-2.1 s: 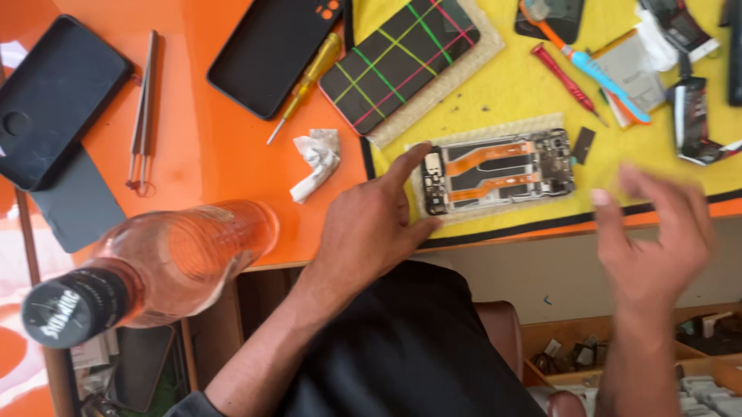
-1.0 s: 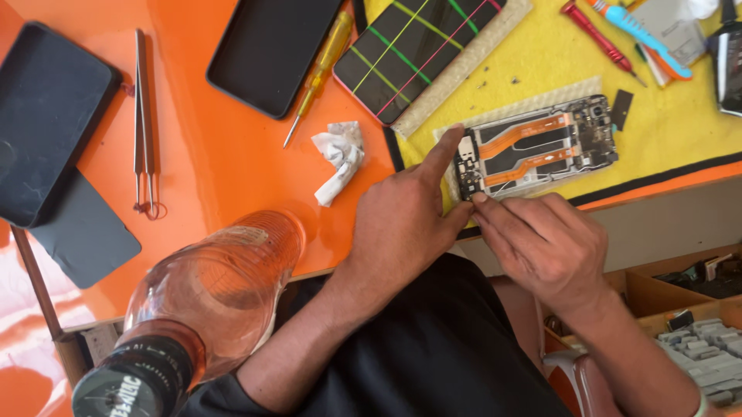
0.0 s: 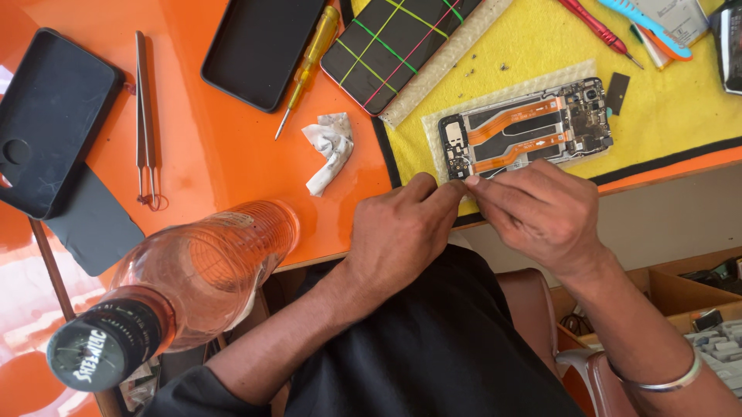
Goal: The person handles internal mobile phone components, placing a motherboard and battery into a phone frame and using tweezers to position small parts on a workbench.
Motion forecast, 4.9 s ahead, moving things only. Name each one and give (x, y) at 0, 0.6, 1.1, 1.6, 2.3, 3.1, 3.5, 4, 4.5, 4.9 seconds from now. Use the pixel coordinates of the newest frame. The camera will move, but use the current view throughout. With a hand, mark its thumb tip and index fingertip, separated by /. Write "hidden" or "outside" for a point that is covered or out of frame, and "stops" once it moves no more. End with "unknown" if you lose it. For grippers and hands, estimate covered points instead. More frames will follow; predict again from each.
opened smartphone with orange flex cables on bubble wrap: (524, 130) (524, 130) (524, 130) (524, 130) (547, 113) outside outside outside outside outside
left hand: (454, 205)/(458, 191) (442, 218)/(455, 189) (447, 213)/(452, 197) (461, 207)/(457, 191) (465, 182)/(441, 162) outside outside outside outside outside
right hand: (478, 188)/(474, 179) (471, 189)/(472, 175) (468, 191)/(477, 184) (510, 166)/(498, 136) (522, 126)/(520, 88) outside outside outside outside outside

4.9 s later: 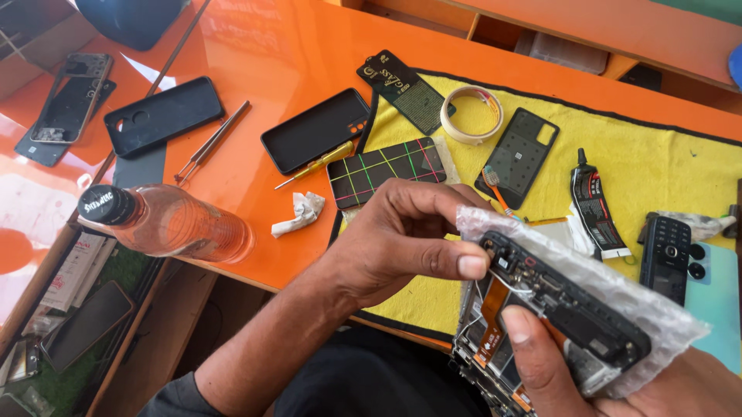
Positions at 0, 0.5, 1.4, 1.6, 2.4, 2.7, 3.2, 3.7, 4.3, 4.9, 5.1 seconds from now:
opened smartphone with orange flex cables on bubble wrap: (543, 330) (546, 339) (547, 367) (548, 367) (549, 366) (547, 373) (546, 376) (544, 368) (536, 366) stops
left hand: (472, 262)/(482, 237) (468, 322)/(486, 268) (469, 365)/(489, 308) (468, 368)/(487, 309) (473, 363)/(490, 311) (474, 367)/(489, 318) (472, 372)/(487, 322) (473, 366)/(488, 313) (457, 372)/(474, 335) (470, 371)/(485, 326) (470, 365)/(484, 322)
right hand: (517, 330)/(510, 254) (518, 342)/(544, 304) (515, 338)/(531, 304) (528, 339)/(534, 336) (521, 346)/(532, 335) (521, 364)/(523, 341) (533, 374)/(519, 303) (517, 384)/(521, 331) (513, 374)/(530, 352) (522, 377)/(543, 357) (523, 378)/(546, 367)

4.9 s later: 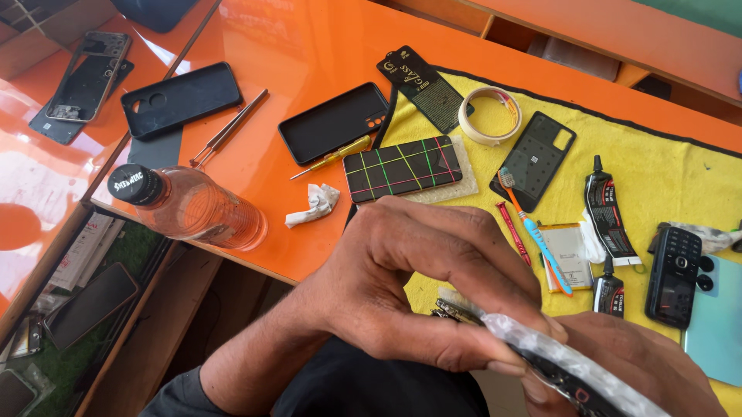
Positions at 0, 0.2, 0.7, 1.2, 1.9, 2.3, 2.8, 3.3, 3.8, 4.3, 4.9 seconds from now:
opened smartphone with orange flex cables on bubble wrap: (563, 374) (564, 373) (562, 367) (529, 294) (502, 279) (502, 235) (496, 244) (493, 242) (489, 244) (494, 255) (484, 259)
left hand: (500, 374)/(517, 330) (500, 368)/(515, 326) (499, 362)/(516, 322) (496, 255)/(504, 227) (482, 209)/(485, 193) (457, 234)/(483, 244) (466, 287)/(480, 263) (484, 307)/(477, 257) (483, 301)/(475, 259) (456, 276)/(453, 237) (462, 210)/(449, 205)
right hand: (529, 382)/(551, 363) (530, 382)/(554, 372) (529, 378)/(542, 350) (527, 287)/(546, 255) (515, 247)/(513, 235) (514, 192)/(505, 180) (508, 200)/(558, 146) (502, 203)/(556, 146) (498, 204)/(545, 150) (504, 218)/(559, 160) (484, 226)/(551, 169)

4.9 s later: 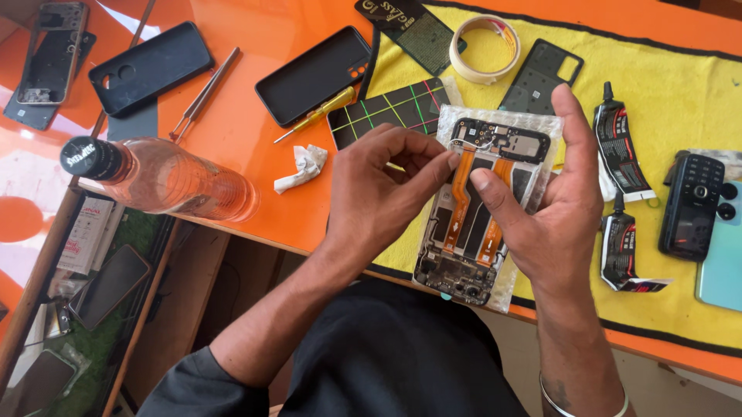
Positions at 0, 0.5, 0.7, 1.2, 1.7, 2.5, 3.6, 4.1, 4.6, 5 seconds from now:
opened smartphone with orange flex cables on bubble wrap: (481, 211) (479, 212) (479, 217) (487, 210) (481, 197) (433, 226) (420, 238) (400, 231) (412, 227) (423, 211)
left hand: (454, 158)/(440, 155) (444, 156)/(434, 153) (440, 159)/(433, 157) (451, 201)/(441, 172) (444, 228)/(447, 214) (431, 219)/(433, 198) (431, 223)/(429, 202) (409, 208)/(410, 193) (422, 215)/(416, 196) (432, 217)/(420, 203)
right hand: (480, 174)/(555, 100) (481, 173)/(553, 98) (479, 179)/(548, 104) (490, 172)/(567, 109) (518, 185)/(545, 164) (458, 275)/(474, 243) (455, 206)/(462, 204) (458, 209)/(454, 200) (436, 229)/(442, 201) (435, 222)/(443, 203)

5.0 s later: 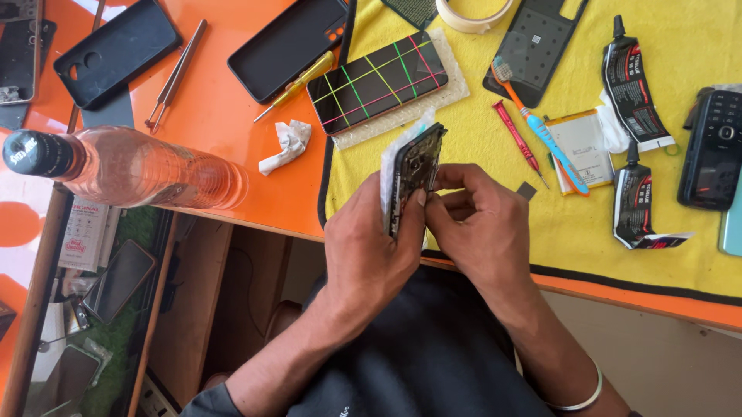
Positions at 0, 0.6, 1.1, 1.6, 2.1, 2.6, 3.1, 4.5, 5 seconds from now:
opened smartphone with orange flex cables on bubble wrap: (413, 185) (388, 203) (388, 199) (390, 200) (400, 203) (423, 222) (392, 190) (398, 196) (396, 196)
left hand: (420, 191)/(407, 177) (393, 180)/(390, 165) (384, 174)/(385, 153) (394, 179)/(392, 159) (395, 179)/(398, 158) (422, 200)/(423, 179) (385, 168)/(391, 148) (393, 176)/(396, 153) (392, 176)/(395, 155)
right hand: (429, 195)/(435, 174) (452, 191)/(440, 173) (433, 216)/(449, 154) (440, 210)/(455, 151) (461, 194)/(461, 152) (456, 168)/(470, 125) (471, 239)/(466, 186) (460, 251)/(462, 196) (462, 243)/(476, 185)

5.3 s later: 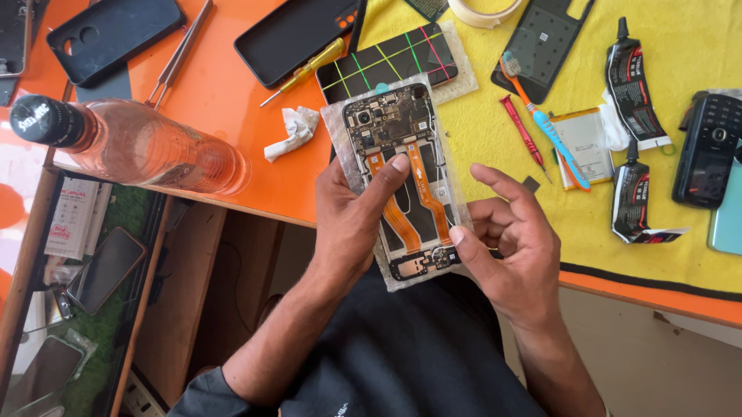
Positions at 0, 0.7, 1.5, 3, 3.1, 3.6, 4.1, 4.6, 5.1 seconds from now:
opened smartphone with orange flex cables on bubble wrap: (405, 183) (394, 175) (414, 151) (427, 165) (425, 166) (413, 152) (399, 149) (401, 140) (448, 133)
left hand: (401, 162)/(404, 142) (383, 143)/(384, 124) (409, 122)/(412, 99) (419, 134)/(426, 122) (416, 138)/(423, 125) (405, 125)/(414, 108) (395, 122)/(402, 104) (397, 111)/(403, 100) (447, 105)/(450, 93)
right hand: (457, 233)/(478, 174) (580, 221)/(633, 157) (448, 250)/(462, 218) (482, 255)/(490, 223) (480, 266)/(483, 222) (491, 288)/(459, 205) (468, 202)/(476, 138) (658, 170)/(657, 151) (493, 197)/(479, 173)

